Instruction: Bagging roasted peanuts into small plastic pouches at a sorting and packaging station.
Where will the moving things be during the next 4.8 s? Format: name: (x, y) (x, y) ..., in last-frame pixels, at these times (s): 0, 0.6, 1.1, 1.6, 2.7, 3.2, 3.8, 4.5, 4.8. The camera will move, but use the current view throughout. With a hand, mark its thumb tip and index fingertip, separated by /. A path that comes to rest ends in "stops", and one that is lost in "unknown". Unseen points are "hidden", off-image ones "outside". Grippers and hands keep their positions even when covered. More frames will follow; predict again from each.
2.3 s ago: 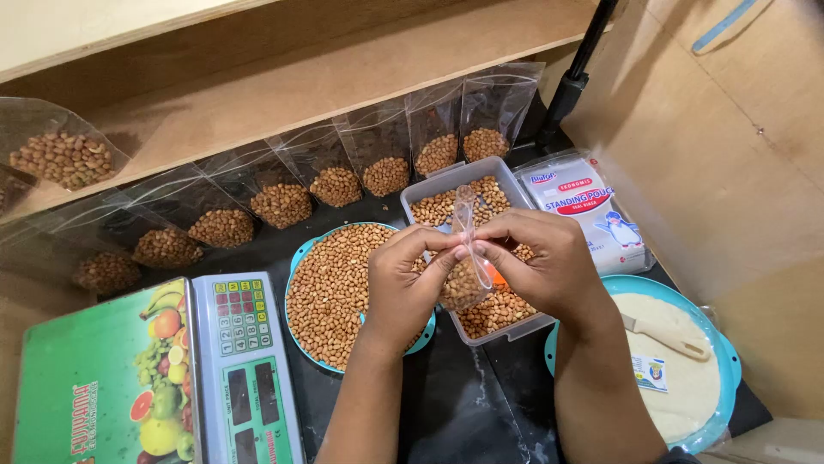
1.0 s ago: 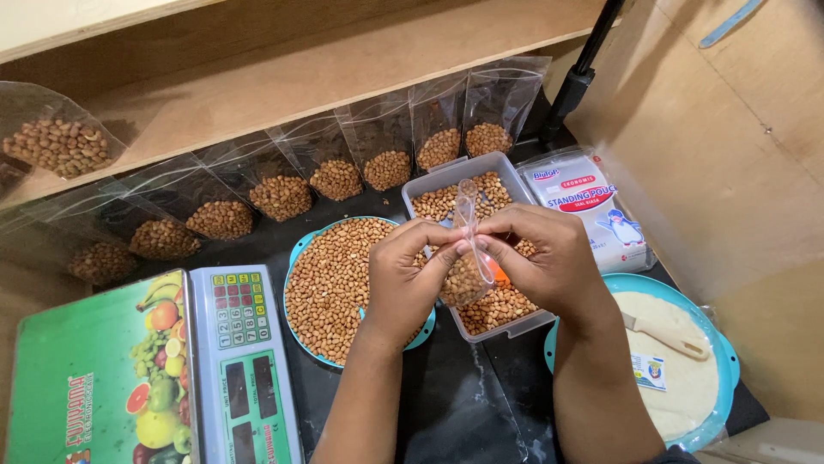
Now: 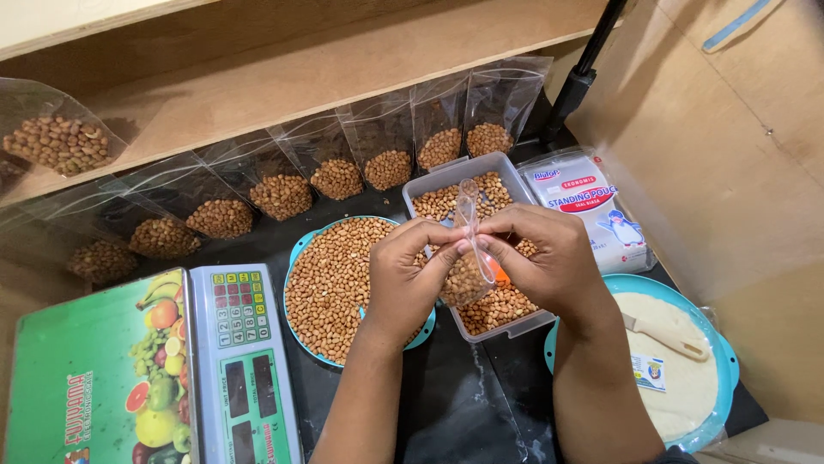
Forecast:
clear zip pouch of peanuts: (465, 259) (465, 259) (465, 259) (466, 256) (454, 257) (477, 240) (465, 238) (449, 248) (451, 256)
left hand: (467, 246)/(464, 236) (467, 245)/(466, 236) (467, 246)/(466, 235) (460, 243)/(457, 233) (413, 221)/(412, 212) (501, 280)/(410, 177) (506, 265)/(442, 186) (489, 290)/(441, 198) (488, 300)/(447, 203)
right hand: (482, 241)/(480, 227) (481, 240)/(480, 228) (481, 240)/(480, 228) (491, 238)/(493, 226) (487, 262)/(507, 256) (500, 236)/(515, 236) (483, 271)/(496, 261) (471, 333)/(466, 193) (466, 333)/(438, 218)

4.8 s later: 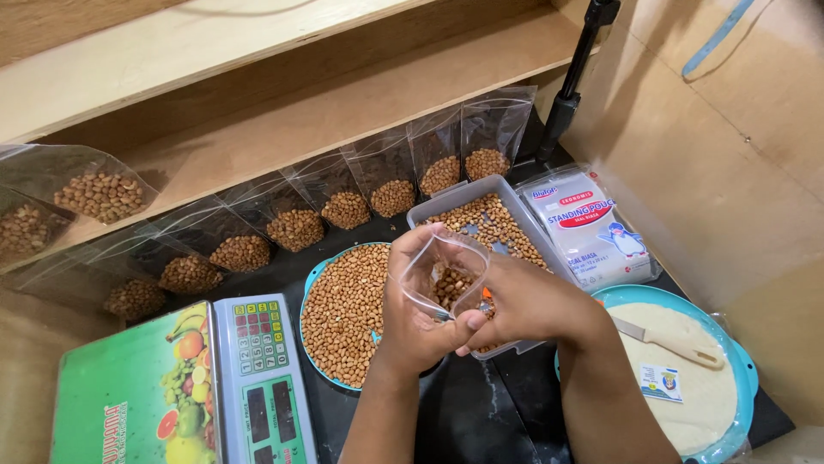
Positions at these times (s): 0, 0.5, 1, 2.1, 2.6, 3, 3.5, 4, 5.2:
clear zip pouch of peanuts: (447, 277) (438, 281) (431, 280) (426, 274) (427, 269) (372, 267) (348, 299) (375, 354) (478, 419)
left hand: (478, 317)/(439, 228) (454, 314)/(419, 224) (441, 313)/(410, 224) (413, 305)/(388, 212) (443, 320)/(402, 205) (404, 287)/(355, 216) (399, 338)/(324, 248) (430, 381)/(351, 307) (474, 443)/(466, 297)
right hand: (467, 350)/(436, 241) (464, 353)/(432, 245) (472, 358)/(443, 243) (475, 352)/(447, 262) (472, 344)/(449, 253) (510, 286)/(501, 222) (608, 269)/(630, 221) (503, 374)/(498, 319) (520, 379)/(500, 336)

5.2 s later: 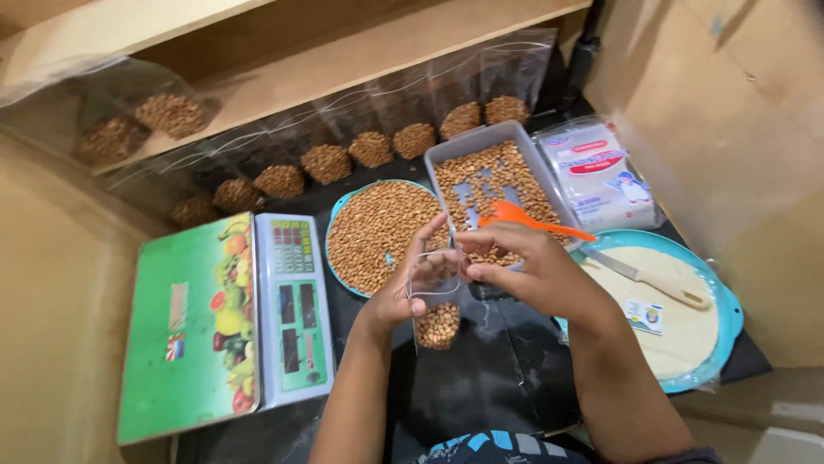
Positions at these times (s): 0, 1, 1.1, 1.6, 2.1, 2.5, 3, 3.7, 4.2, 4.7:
clear zip pouch of peanuts: (436, 303) (360, 311) (345, 300) (184, 173) (167, 102) (187, 100) (178, 102) (179, 106) (180, 108) (186, 109)
left hand: (423, 308)/(445, 214) (332, 337)/(333, 328) (308, 325)/(309, 317) (128, 175)/(142, 170) (117, 99)/(117, 93) (139, 115)/(127, 120) (191, 144)/(163, 119) (200, 156)/(167, 118) (174, 153)/(130, 134) (143, 154)/(68, 161)
right hand: (475, 275)/(464, 240) (390, 297)/(387, 293) (384, 279)/(382, 278) (205, 132)/(208, 129) (190, 73)/(194, 74) (203, 74)/(207, 75) (212, 127)/(215, 96) (208, 137)/(218, 102) (204, 141)/(218, 100) (206, 145)/(219, 100)

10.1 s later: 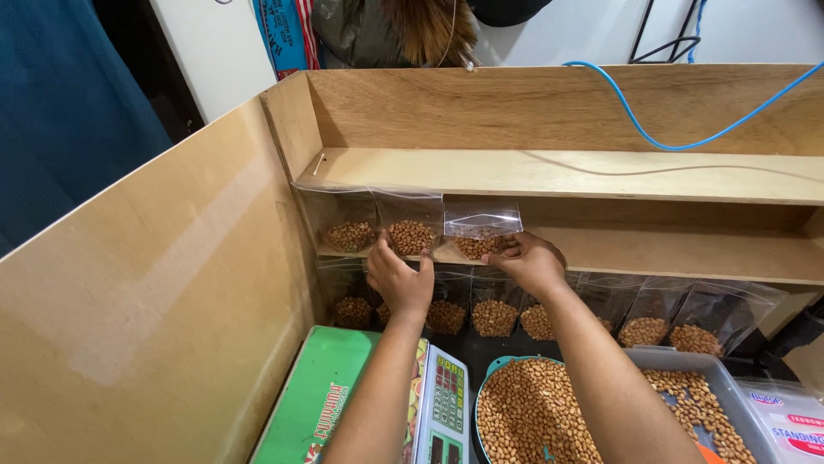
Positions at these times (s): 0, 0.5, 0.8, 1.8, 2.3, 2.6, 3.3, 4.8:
left hand: (424, 252)/(381, 231) (424, 253)/(382, 232) (423, 252)/(382, 232) (493, 248)/(467, 195) (497, 252)/(472, 193) (494, 252)/(469, 192) (485, 241)/(470, 199) (459, 233)/(456, 202)
right hand: (482, 262)/(506, 244) (483, 257)/(500, 242) (494, 239)/(509, 244) (504, 218)/(504, 231) (496, 229)/(494, 234) stops

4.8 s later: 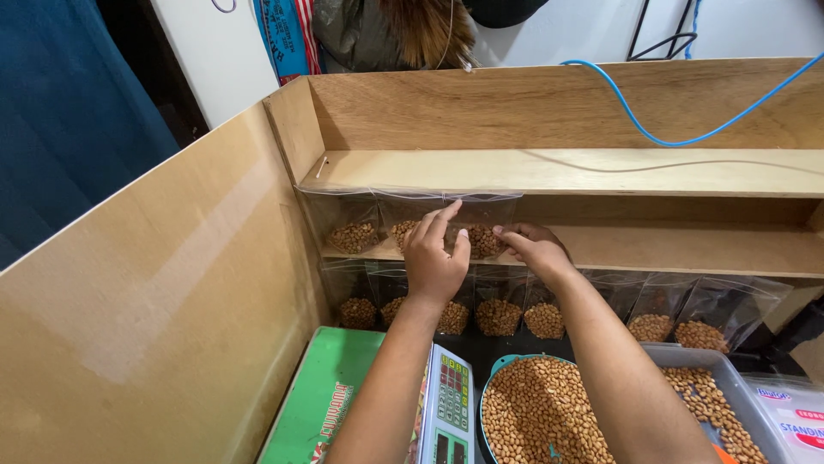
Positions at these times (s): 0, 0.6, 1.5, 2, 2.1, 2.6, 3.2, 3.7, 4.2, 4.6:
left hand: (461, 233)/(458, 203) (466, 231)/(454, 196) (460, 229)/(452, 198) (454, 227)/(453, 207) (454, 227)/(455, 209) (457, 234)/(460, 210) (467, 238)/(461, 202) (461, 235)/(457, 205) (444, 245)/(459, 240) (431, 272)/(435, 274)
right hand: (496, 231)/(498, 234) (498, 231)/(499, 236) (489, 243)/(500, 243) (489, 244)/(502, 239) (490, 244)/(501, 239) (491, 246)/(501, 241) (489, 249)/(502, 245) (488, 249)/(504, 247) (489, 249)/(505, 239) (499, 254)/(510, 234)

